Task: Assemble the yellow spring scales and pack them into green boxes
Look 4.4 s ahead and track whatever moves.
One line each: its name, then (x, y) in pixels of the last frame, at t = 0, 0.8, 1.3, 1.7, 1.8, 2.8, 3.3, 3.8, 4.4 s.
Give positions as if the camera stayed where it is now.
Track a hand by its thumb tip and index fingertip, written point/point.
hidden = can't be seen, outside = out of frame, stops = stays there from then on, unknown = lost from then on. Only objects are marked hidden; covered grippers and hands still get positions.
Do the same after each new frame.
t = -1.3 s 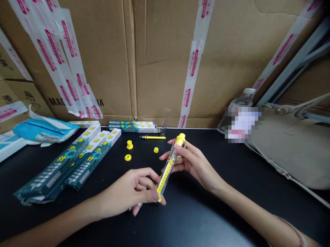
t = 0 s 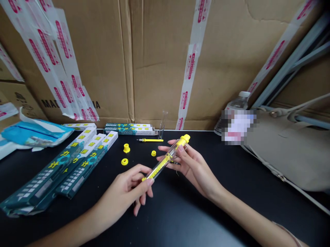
assembled yellow spring scale: (166, 160) (168, 154) (168, 156) (166, 157) (167, 157) (168, 154) (168, 153) (170, 149) (171, 157)
left hand: (157, 179)/(154, 179) (151, 177)/(149, 176) (153, 185)/(148, 182) (153, 184)/(148, 184) (153, 186)/(148, 183) (142, 170)/(145, 184) (139, 163)/(143, 178) (146, 170)/(148, 181) (149, 183)/(152, 193)
right hand: (178, 144)/(170, 143) (178, 144)/(173, 141) (176, 145)/(170, 141) (175, 146)/(167, 142) (172, 150)/(167, 142) (167, 153)/(168, 143) (170, 149)/(169, 151) (177, 141)/(173, 142) (173, 146)/(175, 146)

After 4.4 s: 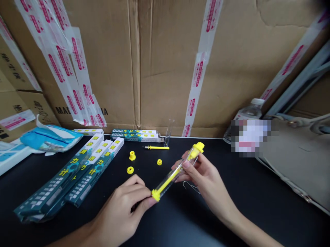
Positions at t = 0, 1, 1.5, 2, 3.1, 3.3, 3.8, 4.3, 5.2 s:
assembled yellow spring scale: (178, 171) (187, 158) (194, 156) (198, 151) (204, 150) (208, 150) (198, 156) (192, 160) (197, 157)
green and white box: (135, 132) (135, 132) (141, 133) hidden (150, 209) (151, 209) (151, 213) (154, 220) (153, 216)
left hand: (156, 197)/(158, 207) (149, 181)/(151, 188) (145, 137)/(146, 130) unknown
right hand: (182, 160)/(183, 158) (198, 147)/(190, 149) (196, 152)/(196, 142) (200, 147)/(200, 142) (211, 140)/(205, 144) (217, 138)/(210, 143) (207, 144)/(197, 147) (199, 148)/(191, 151) (202, 147)/(195, 149)

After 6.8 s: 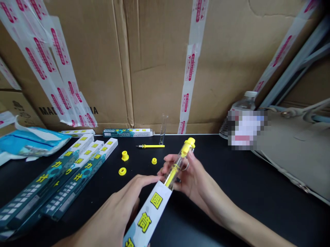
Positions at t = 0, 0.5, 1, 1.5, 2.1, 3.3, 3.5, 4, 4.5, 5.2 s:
assembled yellow spring scale: (174, 172) (169, 181) (171, 176) (165, 169) hidden hidden hidden hidden hidden hidden
green and white box: (145, 221) (146, 223) (146, 223) (142, 199) (140, 199) (139, 204) (140, 204) (141, 204) (142, 207) (141, 203)
left hand: (142, 239)/(159, 182) (133, 244)/(160, 186) (136, 239)/(161, 185) (137, 216)/(153, 172) (133, 221)/(155, 171) (129, 228)/(156, 177) (130, 228)/(154, 178) (132, 229)/(154, 183) (134, 231)/(155, 186) (140, 228)/(156, 182)
right hand: (185, 150)/(166, 159) (166, 171)/(172, 168) (162, 175)/(172, 167) (164, 168)/(163, 161) (158, 185)/(155, 177) (163, 182)/(156, 173) (162, 182)/(156, 171) (162, 177)/(157, 171) (161, 181)/(158, 177) (157, 197)/(155, 178)

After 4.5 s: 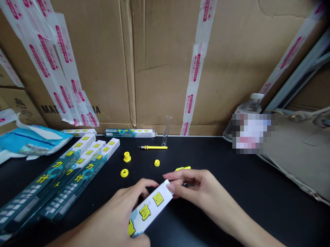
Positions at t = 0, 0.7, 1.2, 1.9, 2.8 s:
green and white box: (145, 212) (145, 209) (151, 163) (164, 160) (153, 154)
left hand: (137, 238)/(159, 190) (143, 234)/(160, 186) (115, 140)/(140, 142) (118, 146)/(145, 146) (124, 145)/(122, 135)
right hand: (165, 184)/(162, 180) (161, 201)/(159, 182) (185, 152)/(179, 153) (196, 143)/(197, 163) (194, 151)/(190, 154)

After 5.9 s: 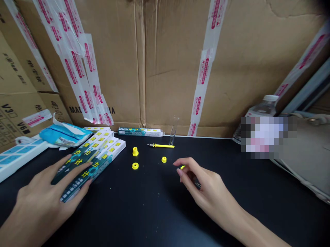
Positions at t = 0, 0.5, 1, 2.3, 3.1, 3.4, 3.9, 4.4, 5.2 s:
yellow scale rod with spring: (161, 145) (161, 145) (161, 145) (161, 145) (158, 182) (158, 175) (156, 179) (158, 195) (150, 180)
yellow ring cap: (135, 165) (135, 165) (135, 165) (135, 165) (135, 165) (135, 165) (135, 165) (135, 165) (166, 176)
right hand: (181, 171)/(174, 167) (192, 152)/(199, 167) (192, 154)/(188, 149) (178, 152)/(173, 148) (181, 182)/(175, 181) (189, 169)/(183, 161) (190, 166)/(179, 164) (141, 182)/(135, 164) (165, 181)/(162, 174)

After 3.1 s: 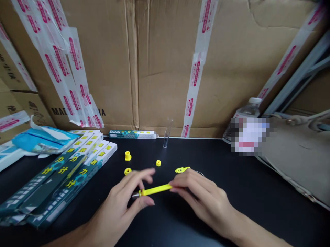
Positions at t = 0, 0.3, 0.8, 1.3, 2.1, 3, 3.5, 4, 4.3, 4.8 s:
yellow scale rod with spring: (153, 191) (152, 182) (150, 187) (153, 206) (144, 188) (146, 188) (147, 187) (146, 189) (146, 192) (146, 186)
yellow ring cap: (128, 172) (128, 172) (128, 172) (128, 172) (161, 183) (160, 181) (152, 184) (145, 186) (148, 190) (143, 185)
left hand: (152, 194)/(153, 178) (152, 184)/(154, 192) (152, 189)/(155, 190) (155, 206)/(158, 215) (151, 187)/(156, 188) (151, 185)/(151, 192) (150, 181)/(147, 194) (153, 188)/(150, 193) (154, 194)/(153, 187) (150, 189)/(150, 190)
right hand: (177, 189)/(171, 188) (185, 173)/(178, 166) (185, 170)/(174, 168) (134, 190)/(128, 171) (160, 188)/(157, 180) (162, 188)/(157, 175) (174, 184)/(166, 175) (184, 175)/(178, 177) (183, 176)/(177, 176) (187, 161)/(183, 158)

